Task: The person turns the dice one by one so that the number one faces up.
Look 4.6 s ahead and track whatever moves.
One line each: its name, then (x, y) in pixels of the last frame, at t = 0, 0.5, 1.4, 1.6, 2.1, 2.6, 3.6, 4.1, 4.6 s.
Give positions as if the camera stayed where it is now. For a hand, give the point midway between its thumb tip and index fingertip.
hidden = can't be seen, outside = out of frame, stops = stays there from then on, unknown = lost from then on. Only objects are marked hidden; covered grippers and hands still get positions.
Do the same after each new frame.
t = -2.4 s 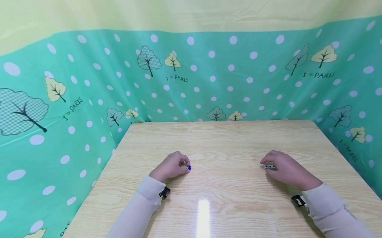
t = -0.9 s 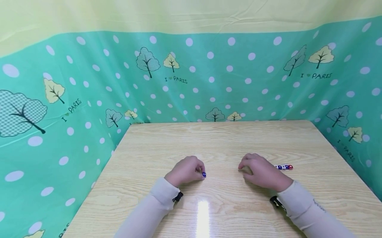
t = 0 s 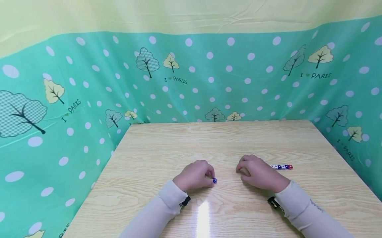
left hand: (211, 185) (197, 180) (189, 175) (194, 178) (210, 185) (215, 186) (213, 185) (214, 184) (211, 182)
right hand: (238, 176) (228, 177) (217, 181) (221, 180) (243, 175) (281, 162) (289, 168) (288, 168) unknown

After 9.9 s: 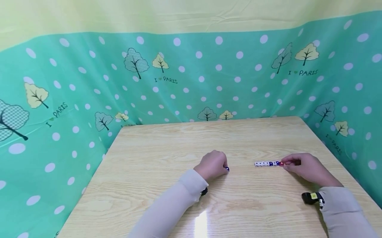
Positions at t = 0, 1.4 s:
blue die with white pips: (227, 169) (254, 164)
left hand: (225, 173) (250, 166)

